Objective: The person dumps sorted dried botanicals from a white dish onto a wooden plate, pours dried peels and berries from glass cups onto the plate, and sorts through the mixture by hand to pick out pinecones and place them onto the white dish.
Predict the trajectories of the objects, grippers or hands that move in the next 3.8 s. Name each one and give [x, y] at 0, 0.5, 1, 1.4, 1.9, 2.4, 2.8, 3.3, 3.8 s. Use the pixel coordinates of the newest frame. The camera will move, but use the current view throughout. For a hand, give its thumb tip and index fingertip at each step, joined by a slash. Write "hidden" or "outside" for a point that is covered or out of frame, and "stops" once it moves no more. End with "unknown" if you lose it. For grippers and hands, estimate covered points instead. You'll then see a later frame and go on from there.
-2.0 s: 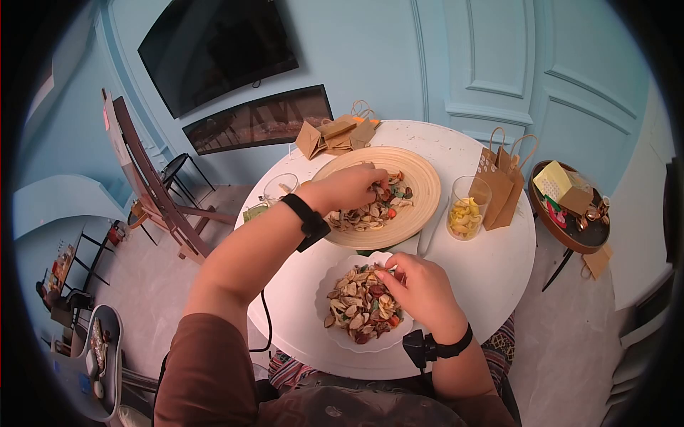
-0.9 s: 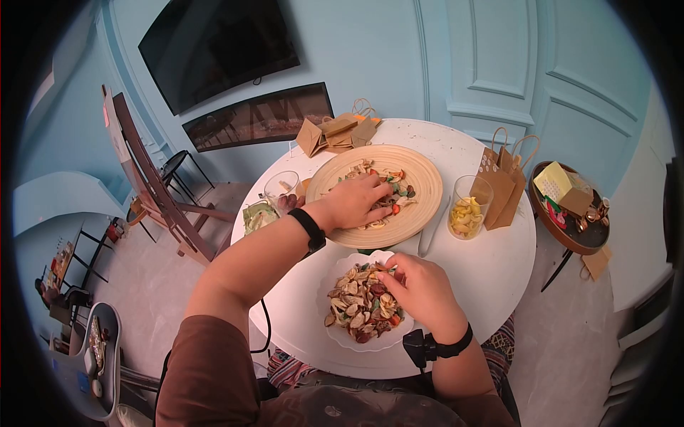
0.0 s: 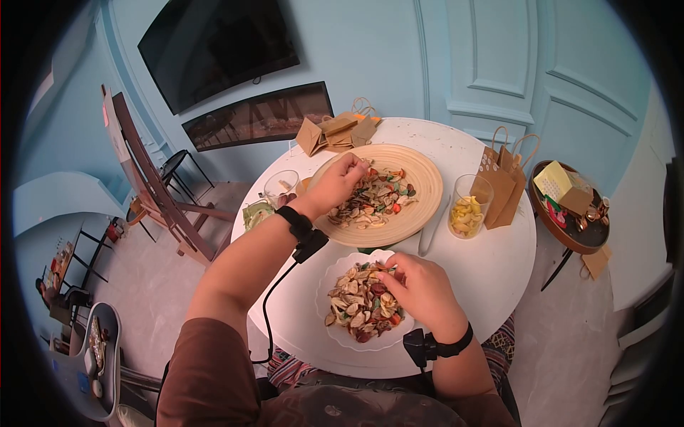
handful of dried botanicals: [355, 171] [326, 180] [340, 236] [346, 243] [349, 247] stops
left hand: [369, 167]/[364, 174] [321, 162]/[330, 175] [336, 208]/[349, 217] [334, 218]/[349, 218] [336, 222]/[356, 220] [342, 223]/[378, 215] [341, 221]/[376, 215] [337, 219]/[370, 212] [341, 221]/[376, 215]
right hand: [382, 275]/[393, 272] [381, 269]/[389, 266] [377, 265]/[382, 259] [369, 274]/[370, 262] [357, 289]/[353, 269] [363, 280]/[360, 254] [362, 284]/[365, 269] [356, 291]/[353, 268] [364, 277]/[366, 249]

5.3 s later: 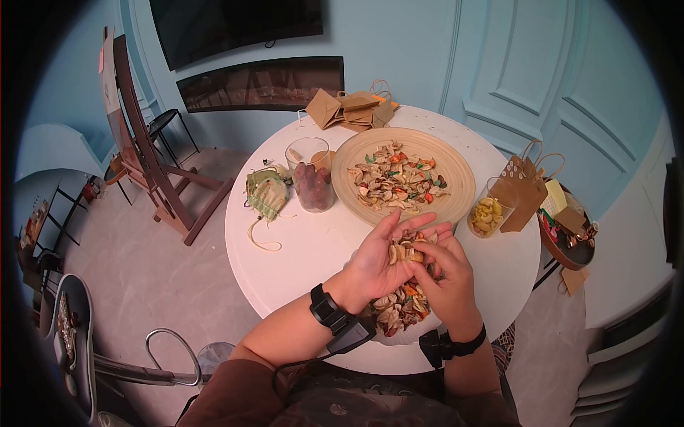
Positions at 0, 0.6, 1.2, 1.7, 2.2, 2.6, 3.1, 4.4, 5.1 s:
handful of dried botanicals: [407, 248] [405, 244] [401, 237] [396, 231] [405, 246] stops
left hand: [395, 211]/[435, 215] [387, 203]/[427, 205] [381, 200]/[422, 199] [374, 195]/[415, 193] [388, 205]/[430, 207] [389, 206]/[432, 210] [383, 202]/[424, 203] [388, 204]/[430, 208] [387, 204]/[429, 209]
right hand: [415, 264]/[418, 247] [415, 264]/[419, 251] [422, 260]/[425, 252] [425, 254]/[429, 245] [422, 256]/[427, 239] [419, 259]/[421, 239] [418, 264]/[422, 249] [420, 257]/[421, 250] [432, 250]/[433, 232]

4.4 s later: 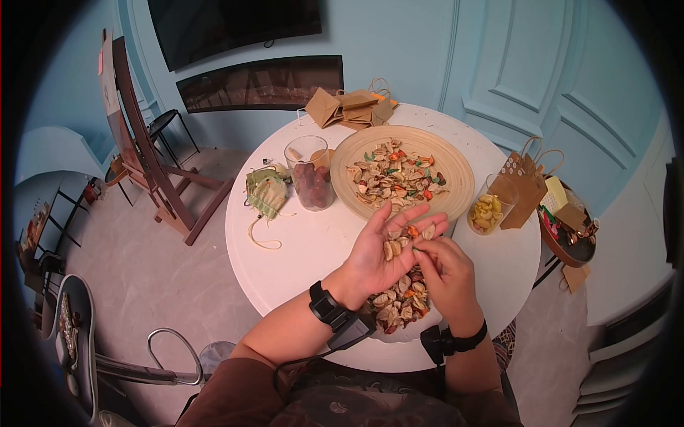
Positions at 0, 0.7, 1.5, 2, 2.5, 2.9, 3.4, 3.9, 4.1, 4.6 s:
handful of dried botanicals: [404, 241] [403, 242] [400, 246] [403, 248] [402, 251] [402, 252] [395, 247] [402, 254] [403, 255] [418, 248]
left hand: [387, 201]/[428, 205] [385, 202]/[428, 205] [390, 202]/[432, 208] [393, 205]/[435, 213] [395, 207]/[438, 217] [397, 207]/[438, 217] [385, 201]/[426, 206] [398, 210]/[437, 219] stops
right hand: [419, 254]/[420, 247] [431, 247]/[432, 229] [446, 244]/[445, 244] [426, 251]/[429, 233] [423, 252]/[424, 240] [426, 250]/[427, 239] [423, 254]/[427, 239] [412, 262]/[412, 239] [416, 259]/[416, 246] [426, 251]/[430, 245]

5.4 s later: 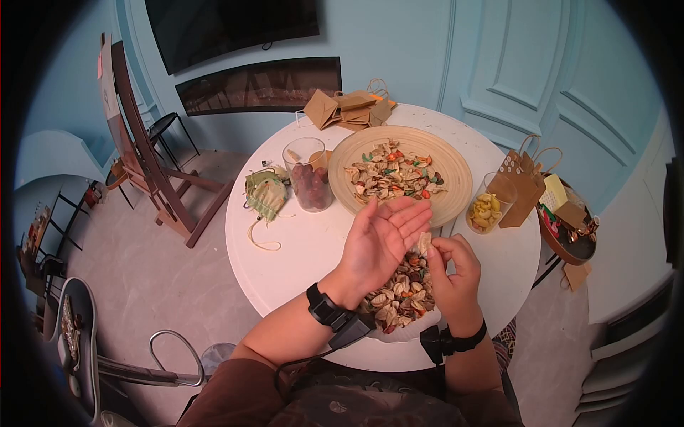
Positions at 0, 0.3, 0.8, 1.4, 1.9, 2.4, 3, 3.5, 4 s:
handful of dried botanicals: hidden hidden [386, 172] [386, 172] [386, 172] [416, 167] [419, 172] stops
left hand: [373, 196]/[411, 199] [365, 193]/[399, 194] [397, 190]/[378, 164] [394, 197]/[389, 170] [420, 154]/[406, 136] [440, 176]/[427, 157] [436, 187]/[430, 166] [437, 191]/[431, 169] [434, 181]/[428, 167]
right hand: [430, 249]/[432, 244] [428, 252]/[432, 245] [433, 259]/[438, 255] [437, 265]/[443, 264] stops

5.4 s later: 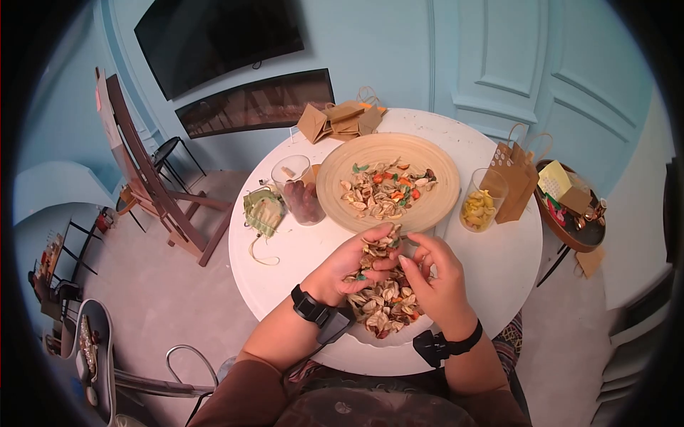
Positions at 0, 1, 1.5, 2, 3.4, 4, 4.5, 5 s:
handful of dried botanicals: [379, 248] [367, 257] [366, 258] [369, 263] [371, 267] [363, 251] [371, 260] [370, 256]
left hand: [382, 220]/[390, 247] [385, 227]/[393, 245] [385, 228]/[394, 243] [390, 235]/[401, 245] [393, 237]/[413, 247] [375, 220]/[401, 233] [384, 226]/[410, 243] [380, 222]/[407, 241]
right hand: [402, 261]/[409, 238] [403, 260]/[406, 251] [401, 261]/[398, 246] [397, 263]/[396, 247] [397, 264]/[396, 254] [405, 261]/[405, 251] [387, 275]/[385, 257] [388, 275]/[391, 264]

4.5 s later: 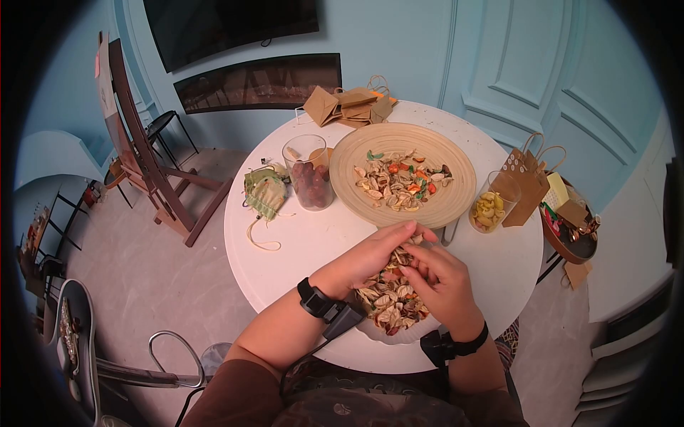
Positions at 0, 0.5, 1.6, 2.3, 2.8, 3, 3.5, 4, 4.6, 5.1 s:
left hand: [411, 218]/[432, 238] [406, 214]/[429, 236] [414, 220]/[434, 240] [401, 211]/[421, 228] [401, 213]/[415, 225] [401, 213]/[415, 226] [398, 213]/[416, 227] [405, 219]/[427, 231] [415, 230]/[435, 239] [420, 233]/[434, 240]
right hand: [408, 270]/[408, 251] [410, 270]/[415, 259] [414, 263]/[415, 254] [428, 258]/[429, 251] [428, 257]/[429, 252] [427, 258]/[428, 253] [416, 263]/[419, 252] [408, 271]/[408, 251] [408, 268]/[411, 259] [420, 259]/[419, 254]

